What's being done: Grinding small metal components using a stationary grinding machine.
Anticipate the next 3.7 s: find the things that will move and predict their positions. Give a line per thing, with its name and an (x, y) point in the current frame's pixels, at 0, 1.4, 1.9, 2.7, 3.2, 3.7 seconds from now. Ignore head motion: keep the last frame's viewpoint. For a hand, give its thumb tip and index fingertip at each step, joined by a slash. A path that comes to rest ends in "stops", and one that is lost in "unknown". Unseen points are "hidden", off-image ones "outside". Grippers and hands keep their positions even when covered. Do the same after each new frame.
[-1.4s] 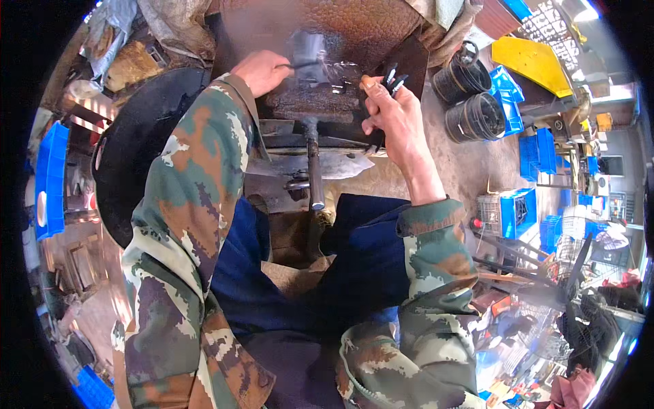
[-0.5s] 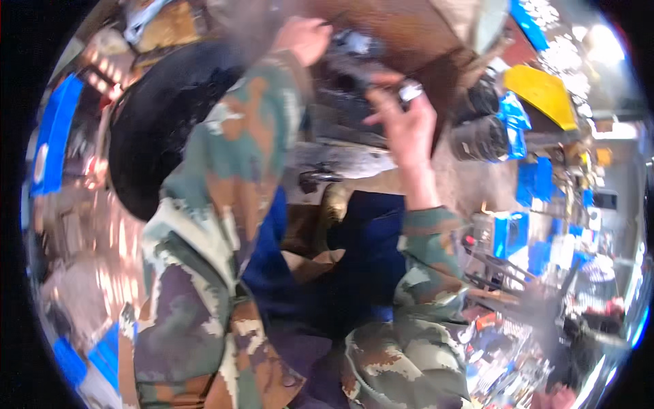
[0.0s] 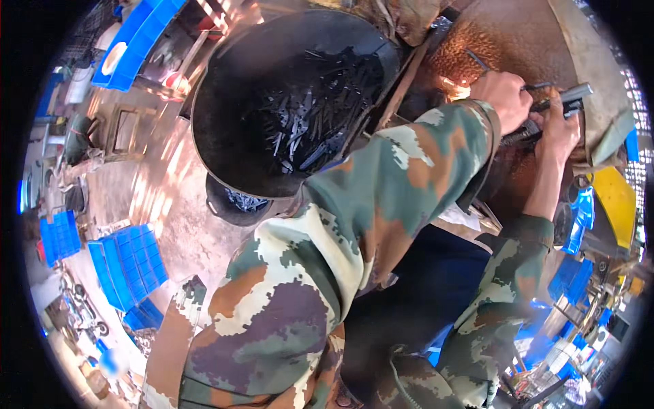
bunch of dark plier halves: hidden (271, 114) (280, 114) (297, 67) (311, 80) (303, 70)
left hand: (523, 96)/(514, 93) (278, 120)/(268, 112) (282, 120)/(278, 120) (302, 75)/(299, 81) (319, 88)/(309, 80) (307, 73)/(309, 75)

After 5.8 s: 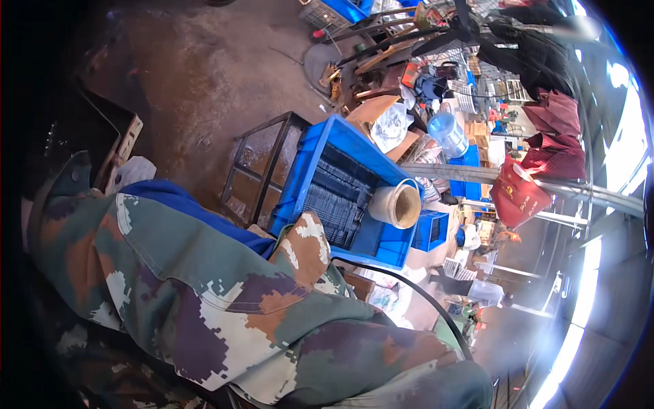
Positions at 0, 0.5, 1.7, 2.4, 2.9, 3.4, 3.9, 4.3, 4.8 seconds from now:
metal grinding jig with rod handle: hidden hidden (71, 226) (71, 241) stops

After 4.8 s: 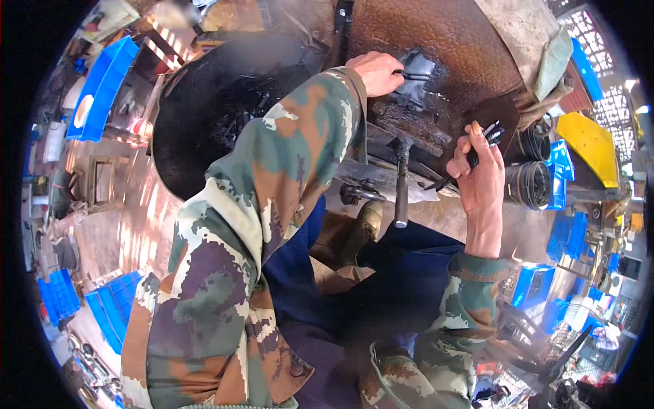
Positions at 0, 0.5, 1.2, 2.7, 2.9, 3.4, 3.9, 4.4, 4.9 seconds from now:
metal grinding jig with rod handle: (404, 144) (410, 145) (453, 87) (450, 71) (451, 73) (457, 71) (464, 81) (450, 69) (451, 70)
bunch of dark plier halves: (476, 151) (413, 191) (493, 76) (489, 59) (491, 59) (496, 57) (500, 70) (488, 57) (487, 56)
bunch of dark plier halves: (409, 75) (388, 53) (432, 35) hidden hidden hidden hidden (190, 141) (194, 141)
left hand: (398, 82)/(396, 73) (377, 62)/(371, 69) (419, 46)/(411, 48) (207, 150)/(198, 138) (207, 148)/(202, 143) (202, 146)/(199, 146) (215, 155)/(209, 147) (199, 154)/(197, 152) (204, 153)/(202, 149)
right hand: (477, 130)/(469, 130) (412, 197)/(402, 174) (463, 61)/(467, 64) (466, 41)/(463, 43) (469, 44)/(466, 46) (468, 41)/(464, 45) (469, 43)/(464, 47) (464, 40)/(458, 44) (465, 40)/(459, 45)

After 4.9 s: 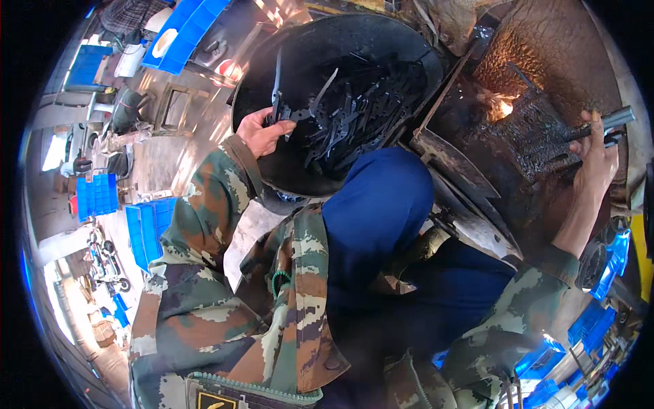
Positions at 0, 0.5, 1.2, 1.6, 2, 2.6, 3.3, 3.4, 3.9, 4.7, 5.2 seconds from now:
metal grinding jig with rod handle: (568, 134) (567, 132) (566, 129) (568, 132) (573, 135) (567, 133) (571, 139) (567, 136) (580, 150) (562, 147) (515, 201)
bunch of dark plier halves: (607, 140) (606, 137) (607, 133) (608, 136) (614, 140) (609, 138) (609, 143) (607, 140) (605, 143) (601, 147) (507, 233)
bunch of dark plier halves: (282, 110) (295, 126) (282, 95) (340, 72) (317, 108) (306, 103) (297, 85) (321, 41) (621, 116) (578, 113) (568, 125)
left hand: (290, 127)/(290, 121) (285, 133)/(286, 125) (272, 106)/(274, 94) (338, 91)/(346, 84) (303, 121)/(295, 107) (313, 109)/(306, 100) (297, 79)/(303, 85) (321, 57)/(322, 63) (615, 139)/(612, 131) (569, 113)/(570, 129) (560, 117)/(558, 135)
right hand: (593, 113)/(585, 113) (592, 110)/(582, 112) (588, 105)/(578, 106) (592, 111)/(581, 111) (585, 104)/(575, 106) (594, 112)/(584, 113) (594, 114)/(584, 117) (594, 112)/(583, 114) (594, 125)/(594, 123) (587, 131)/(581, 131) (502, 232)/(511, 210)

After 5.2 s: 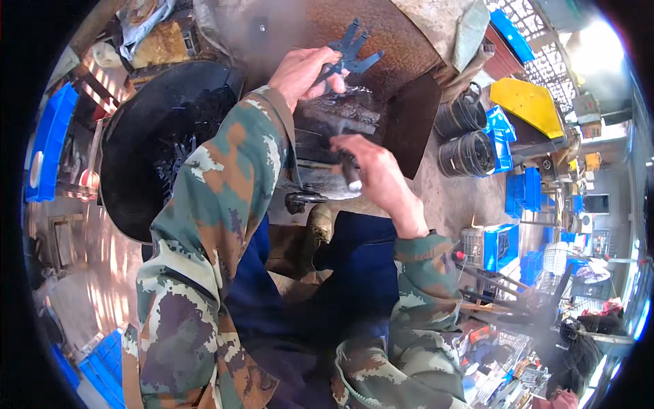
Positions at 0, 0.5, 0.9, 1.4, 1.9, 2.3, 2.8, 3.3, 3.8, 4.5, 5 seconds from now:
metal grinding jig with rod handle: (338, 137) (333, 144) (333, 144) (333, 144) (333, 144) (333, 144) (333, 144) (333, 144) (341, 147) (367, 62) (371, 56)
bunch of dark plier halves: (348, 164) (392, 131) (401, 108) (397, 100) (409, 111) (413, 134) (405, 139) (381, 146) (372, 175) (411, 39) (409, 38)
bunch of dark plier halves: (347, 54) (327, 89) (327, 77) (337, 66) (320, 75) (324, 93) (320, 93) (303, 66) (337, 50) (359, 42) (365, 41)
steel plier half: (300, 47) (300, 47) (300, 47) (369, 97) (372, 118) (395, 119) (393, 135) hidden hidden hidden hidden
left hand: (336, 53)/(344, 68) (313, 98)/(311, 92) (315, 91)/(312, 85) (340, 81)/(337, 89) (310, 86)/(307, 91) (313, 99)/(313, 96) (307, 97)/(307, 92) (304, 79)/(297, 80) (321, 60)/(318, 65) (350, 57)/(345, 60) (354, 56)/(349, 61)
right hand: (344, 166)/(338, 144) (374, 132)/(370, 131) (385, 103)/(380, 102) (375, 93)/(371, 91) (398, 102)/(386, 104) (421, 107)/(408, 110) (423, 110)/(411, 110) (375, 150)/(372, 147) (349, 170)/(348, 150) (386, 34)/(386, 45) (384, 31)/(381, 36)

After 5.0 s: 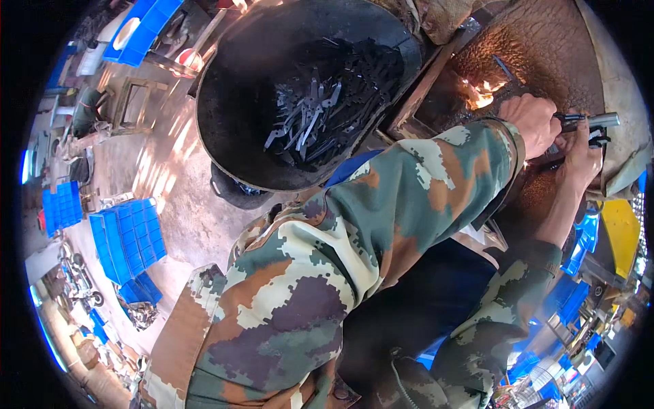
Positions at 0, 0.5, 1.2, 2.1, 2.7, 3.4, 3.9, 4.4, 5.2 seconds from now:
metal grinding jig with rod handle: (557, 126) (559, 128) (560, 129) (563, 131) (567, 137) (568, 137) (565, 134) (555, 135) (553, 132)
bunch of dark plier halves: (596, 139) (597, 141) (597, 140) (600, 144) (604, 149) (602, 147) (600, 143) (589, 139) (580, 135)
bunch of dark plier halves: (567, 117) (568, 116) (567, 109) (569, 112) (571, 115) (566, 103) (566, 106) (535, 89) (540, 81)
left hand: (552, 124)/(542, 121) (552, 122)/(541, 120) (552, 116)/(541, 115) (554, 119)/(541, 119) (556, 118)/(545, 118) (555, 119)/(546, 116) (551, 116)/(537, 113) (536, 101)/(529, 98) (537, 98)/(520, 90)
right hand: (582, 116)/(574, 114) (583, 117)/(580, 115) (583, 115)/(579, 112) (586, 117)/(581, 114) (588, 123)/(585, 118) (589, 122)/(584, 122) (582, 117)/(579, 117) (586, 112)/(582, 112) (570, 118)/(566, 118)

